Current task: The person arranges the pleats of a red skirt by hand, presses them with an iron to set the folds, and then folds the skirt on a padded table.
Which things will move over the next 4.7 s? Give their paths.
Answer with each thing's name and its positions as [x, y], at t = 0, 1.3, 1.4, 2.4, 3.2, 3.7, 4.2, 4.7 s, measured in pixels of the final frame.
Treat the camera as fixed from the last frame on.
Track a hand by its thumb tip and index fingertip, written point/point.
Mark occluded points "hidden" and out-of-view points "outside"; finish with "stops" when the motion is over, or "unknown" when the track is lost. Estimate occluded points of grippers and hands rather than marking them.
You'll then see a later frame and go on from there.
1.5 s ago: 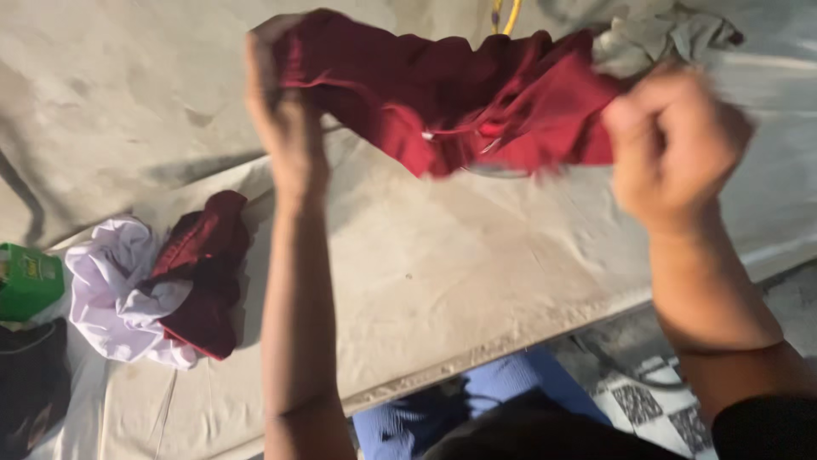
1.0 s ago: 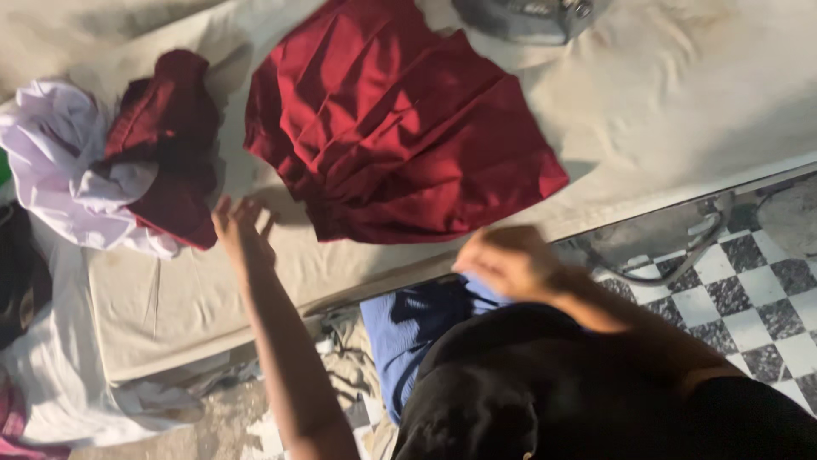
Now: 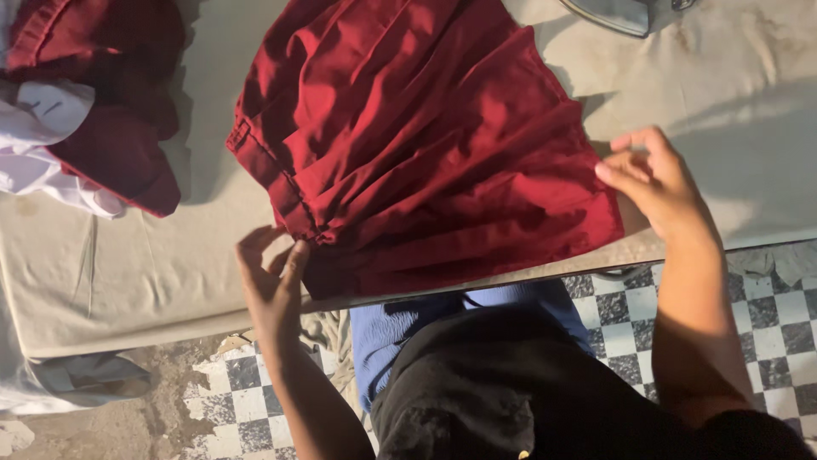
red pleated skirt: [421, 147] [411, 167] [411, 167] [411, 161] [407, 150] [401, 150] [403, 146] [390, 145]
left hand: [304, 243]/[268, 225] [315, 263]/[306, 259] [350, 271]/[348, 266] [333, 268]/[333, 266] [332, 269]/[321, 266] [386, 289]/[367, 275] [360, 279]/[357, 272] [448, 206]/[438, 159]
right hand: [602, 174]/[613, 150] [584, 177]/[574, 108] [588, 191]/[574, 116] [583, 157]/[574, 148] [584, 168]/[575, 155] [582, 185]/[591, 164] [576, 175]/[587, 165] [534, 163]/[529, 128]

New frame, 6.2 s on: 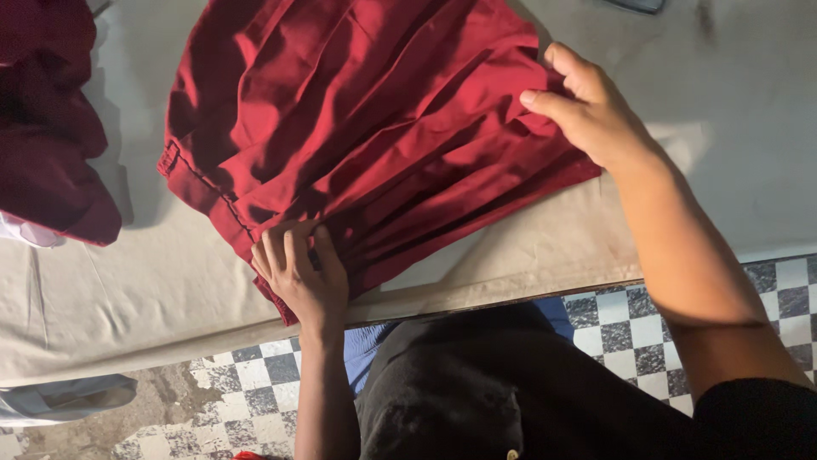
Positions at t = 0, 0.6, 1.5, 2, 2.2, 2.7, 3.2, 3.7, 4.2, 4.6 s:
red pleated skirt: [370, 134] [369, 133] [382, 127] [386, 129] [383, 125] [383, 131] [390, 131] stops
left hand: [318, 226]/[313, 224] [316, 227]/[310, 229] [290, 215]/[279, 207] [270, 212]/[250, 195] [273, 210]/[263, 180] [267, 210]/[264, 205] [264, 204]/[245, 190] [260, 199]/[240, 167] [260, 191]/[243, 192] [252, 192]/[238, 199]
right hand: [521, 103]/[521, 76] [540, 109]/[529, 83] [521, 62]/[509, 45] [518, 27]/[535, 10] [491, 40]/outside [505, 46]/[491, 20] outside [490, 2]/outside [486, 32]/[466, 12] [492, 18]/outside

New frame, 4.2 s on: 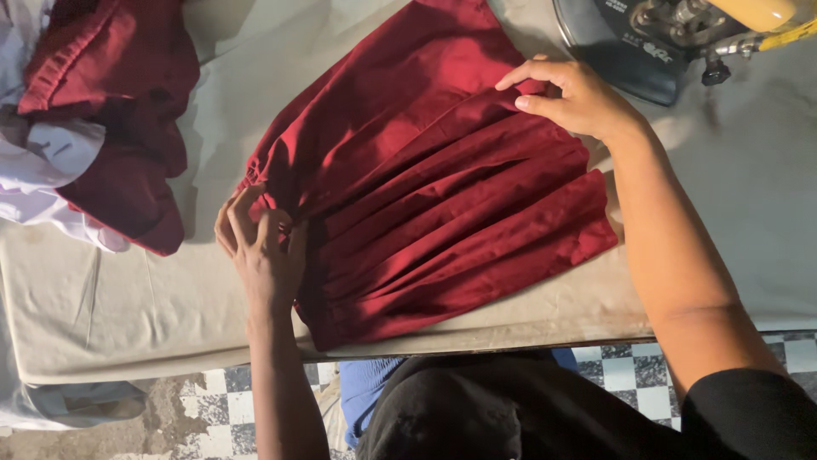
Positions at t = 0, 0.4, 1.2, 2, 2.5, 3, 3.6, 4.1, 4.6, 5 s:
red pleated skirt: [428, 185] [426, 186] [423, 190] [418, 190] [418, 190] [418, 190] [418, 190] [418, 190] [430, 190] [430, 169]
steam iron with yellow handle: [657, 36] [657, 36] [657, 36] [692, 78] [713, 104] [571, 187] [422, 281] [564, 180] [708, 78] [721, 91]
left hand: [303, 223]/[289, 222] [295, 223]/[282, 227] [285, 213]/[274, 208] [544, 248]/[522, 186] [527, 200]/[485, 137] [396, 266]/[345, 225] [310, 289]/[289, 270] [306, 284]/[285, 267] [353, 329]/[331, 302] [327, 307]/[331, 285]
right hand: [520, 106]/[504, 89] [526, 96]/[520, 71] [487, 108]/[471, 78] unknown

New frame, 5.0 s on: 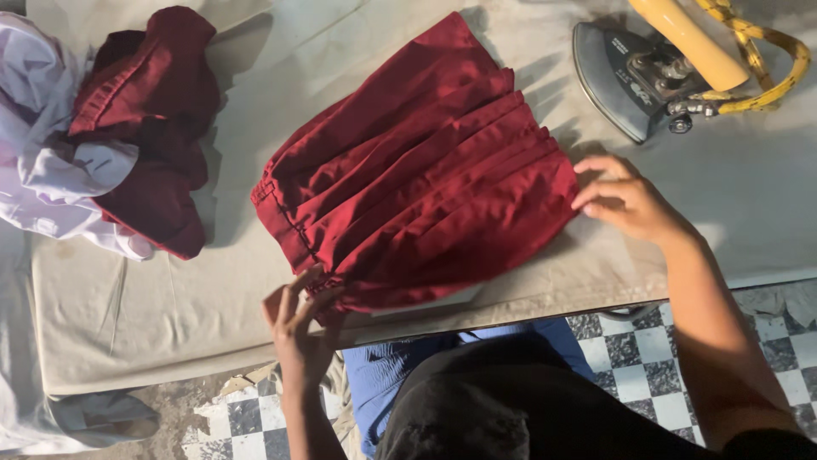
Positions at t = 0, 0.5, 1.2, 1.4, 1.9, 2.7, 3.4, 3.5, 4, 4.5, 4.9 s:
red pleated skirt: [421, 179] [403, 160] [407, 160] [407, 159] [404, 162] [403, 163] [399, 163] [397, 161] [396, 159] [409, 153] [406, 157]
left hand: [335, 314]/[337, 290] [321, 244]/[270, 237] [341, 241]/[323, 245] [326, 240]/[312, 247] [328, 244]/[315, 250] [314, 239]/[304, 252] [305, 235]/[299, 254] [304, 233]/[294, 247] [335, 241]/[319, 203] [371, 112]/[334, 88] [368, 120]/[369, 106]
right hand: [585, 211]/[576, 202] [498, 111]/[501, 83] [544, 172]/[543, 130] [547, 153]/[551, 122] [533, 133]/[538, 117] [534, 150]/[526, 131] [524, 132]/[533, 124] [524, 133]/[527, 117] [504, 135]/[502, 97] [554, 103]/[545, 102] [548, 110]/[540, 108]

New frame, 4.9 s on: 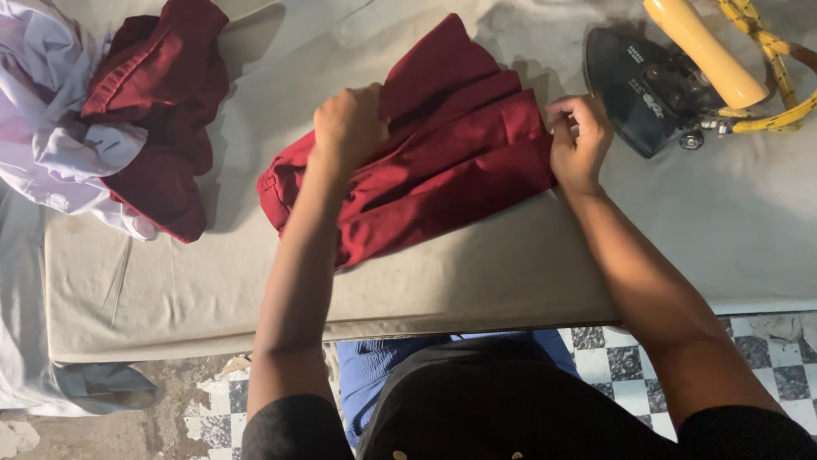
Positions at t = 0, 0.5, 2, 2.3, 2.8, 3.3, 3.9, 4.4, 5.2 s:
red pleated skirt: [415, 153] [426, 179] [447, 179] [447, 181] [446, 179] [444, 180] [441, 179] [444, 180] [437, 182]
left hand: [379, 115]/[380, 101] [481, 245]/[469, 186] [368, 214]/[362, 211] [357, 213]/[351, 213] [369, 215]/[353, 207] [337, 208]/[335, 207] [324, 202]/[316, 214] [365, 240]/[335, 232] [336, 225]/[322, 233]
right hand: [561, 114]/[553, 112] [569, 96]/[557, 90] [555, 114]/[565, 115] [573, 95]/[586, 103] [565, 127]/[560, 108] [557, 117]/[554, 112] [542, 103]/[551, 79] [567, 139]/[564, 120] [558, 138]/[555, 128]

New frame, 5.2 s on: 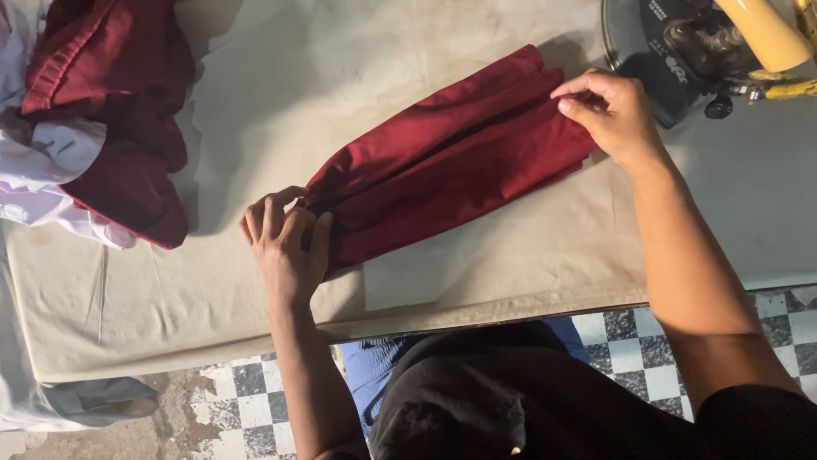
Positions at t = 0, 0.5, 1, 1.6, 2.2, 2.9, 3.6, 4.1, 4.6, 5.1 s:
red pleated skirt: [434, 160] [431, 158] [434, 154] [433, 158] [428, 155] [416, 159] [426, 160] stops
steam iron with yellow handle: [696, 49] [696, 49] [696, 49] [696, 49] [696, 49] [696, 49] [696, 49] [653, 76] [465, 193] [429, 182]
left hand: [327, 214]/[313, 224] [325, 211]/[304, 226] [357, 241]/[337, 231] [332, 247]/[320, 243] [436, 223]/[425, 182] [467, 155]/[456, 109] [438, 145]/[432, 101] [447, 138]/[436, 95] [292, 233]/[278, 206] [338, 234]/[269, 219]
right hand: [563, 105]/[559, 94] [559, 125]/[563, 70] [567, 146]/[567, 87] [567, 124]/[562, 114] [550, 120]/[561, 108] [546, 107]/[543, 102] [646, 34]/outside [668, 38]/[713, 8] [449, 175]/[483, 145] [449, 148]/[447, 129]

